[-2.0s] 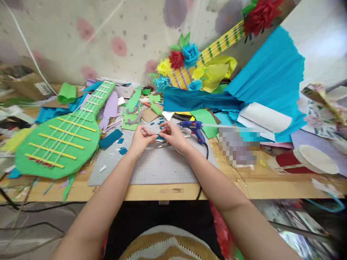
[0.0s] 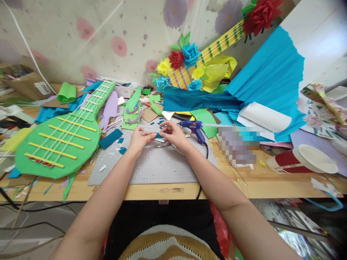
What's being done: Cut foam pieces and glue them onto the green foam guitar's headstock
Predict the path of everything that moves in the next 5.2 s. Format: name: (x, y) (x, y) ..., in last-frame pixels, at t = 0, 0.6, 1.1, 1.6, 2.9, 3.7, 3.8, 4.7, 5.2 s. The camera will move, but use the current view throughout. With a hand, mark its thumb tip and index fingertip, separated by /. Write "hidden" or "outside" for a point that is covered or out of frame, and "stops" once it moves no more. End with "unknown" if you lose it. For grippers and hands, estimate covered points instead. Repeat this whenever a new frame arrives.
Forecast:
teal foam rectangle: (159, 135) (161, 133) (161, 130) (161, 132) (162, 132) (160, 134) (160, 134) (159, 129) (149, 124)
left hand: (158, 134)/(143, 130) (157, 134)/(143, 132) (155, 127)/(149, 127) (158, 131)/(152, 127) (158, 135)/(153, 127) (159, 135)/(149, 128) (158, 134)/(147, 129) (155, 131)/(144, 128) (146, 128)/(137, 128)
right hand: (159, 134)/(161, 127) (158, 135)/(159, 126) (156, 136)/(160, 126) (158, 131)/(162, 126) (158, 133)/(162, 126) (159, 133)/(162, 126) (159, 132)/(162, 125) (155, 134)/(161, 126) (181, 144)/(176, 138)

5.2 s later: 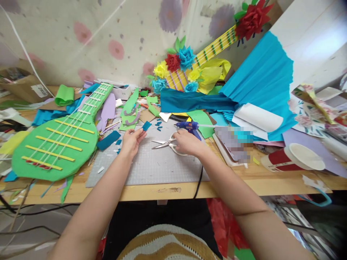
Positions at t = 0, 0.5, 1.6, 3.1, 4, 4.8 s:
white-handled scissors: (169, 144) (174, 137) (160, 138) (169, 142) stops
blue hot glue gun: (190, 127) (190, 127) (190, 127) (190, 127) (174, 132) (174, 132)
teal foam rectangle: (147, 126) (142, 124) (146, 125) (152, 131) stops
left hand: (143, 129)/(135, 130) (138, 130)/(135, 129) (141, 131)/(137, 132) (150, 132)/(140, 131) (151, 133)/(141, 131) (153, 133)/(143, 131)
right hand: (178, 145)/(174, 139) (180, 145)/(177, 139) (154, 144)/(164, 142) (185, 131)/(188, 132) (169, 137)/(169, 136) (169, 137)/(168, 135)

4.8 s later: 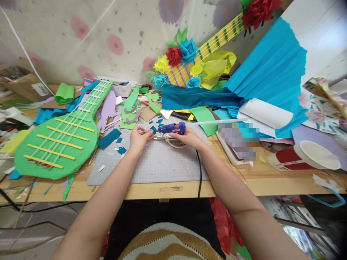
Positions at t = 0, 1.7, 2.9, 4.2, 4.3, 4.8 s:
blue hot glue gun: (175, 129) (185, 126) (189, 123) stops
tiny teal foam piece: (153, 133) (152, 131) (147, 127) (147, 128) (147, 128) (155, 133)
left hand: (154, 131)/(143, 129) (153, 130)/(142, 129) (148, 128)/(139, 127) (144, 126)/(137, 123) (147, 127)/(137, 123) (155, 132)/(144, 124)
right hand: (170, 134)/(169, 133) (180, 129)/(181, 131) (182, 126)/(187, 129) (154, 130)/(160, 135) stops

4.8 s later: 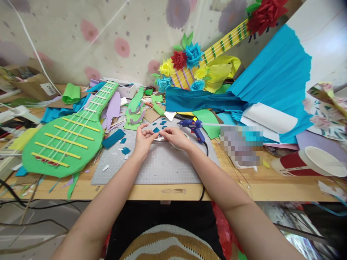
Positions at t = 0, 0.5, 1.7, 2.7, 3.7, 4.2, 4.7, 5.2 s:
tiny teal foam piece: (159, 134) (161, 134) (158, 135) (152, 134) (148, 129) stops
left hand: (159, 134)/(148, 125) (160, 132)/(153, 128) (158, 134)/(148, 124) (153, 134)/(142, 129) (148, 132)/(139, 129) stops
right hand: (159, 132)/(163, 138) (161, 135)/(163, 138) (166, 137)/(165, 138) (179, 143)/(177, 138) (163, 145)/(171, 145) (164, 145)/(172, 145) stops

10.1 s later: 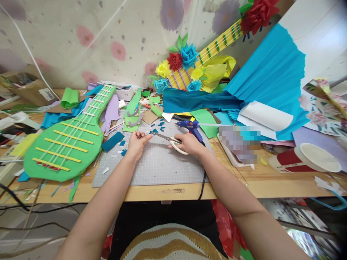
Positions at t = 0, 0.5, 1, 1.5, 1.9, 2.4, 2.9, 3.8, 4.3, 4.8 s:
tiny teal foam piece: (151, 134) (151, 134) (151, 134) (152, 133) (150, 133) (154, 136) (156, 137) (154, 139) (157, 140) (153, 142)
left hand: (152, 136)/(139, 136) (151, 136)/(139, 136) (152, 136)/(140, 136) (151, 136)/(140, 136) (150, 136)/(138, 135) (154, 137)/(142, 136) (155, 139)/(142, 136) (155, 140)/(144, 137) (157, 142)/(147, 138) (153, 143)/(149, 139)
right hand: (169, 145)/(178, 145) (170, 144)/(178, 145) (171, 145)/(178, 145) (171, 144)/(179, 144) (173, 141)/(178, 140) (162, 135)/(161, 135) (157, 136)/(157, 137) (162, 135)/(160, 131) (160, 138)/(159, 140) (164, 132)/(163, 134)

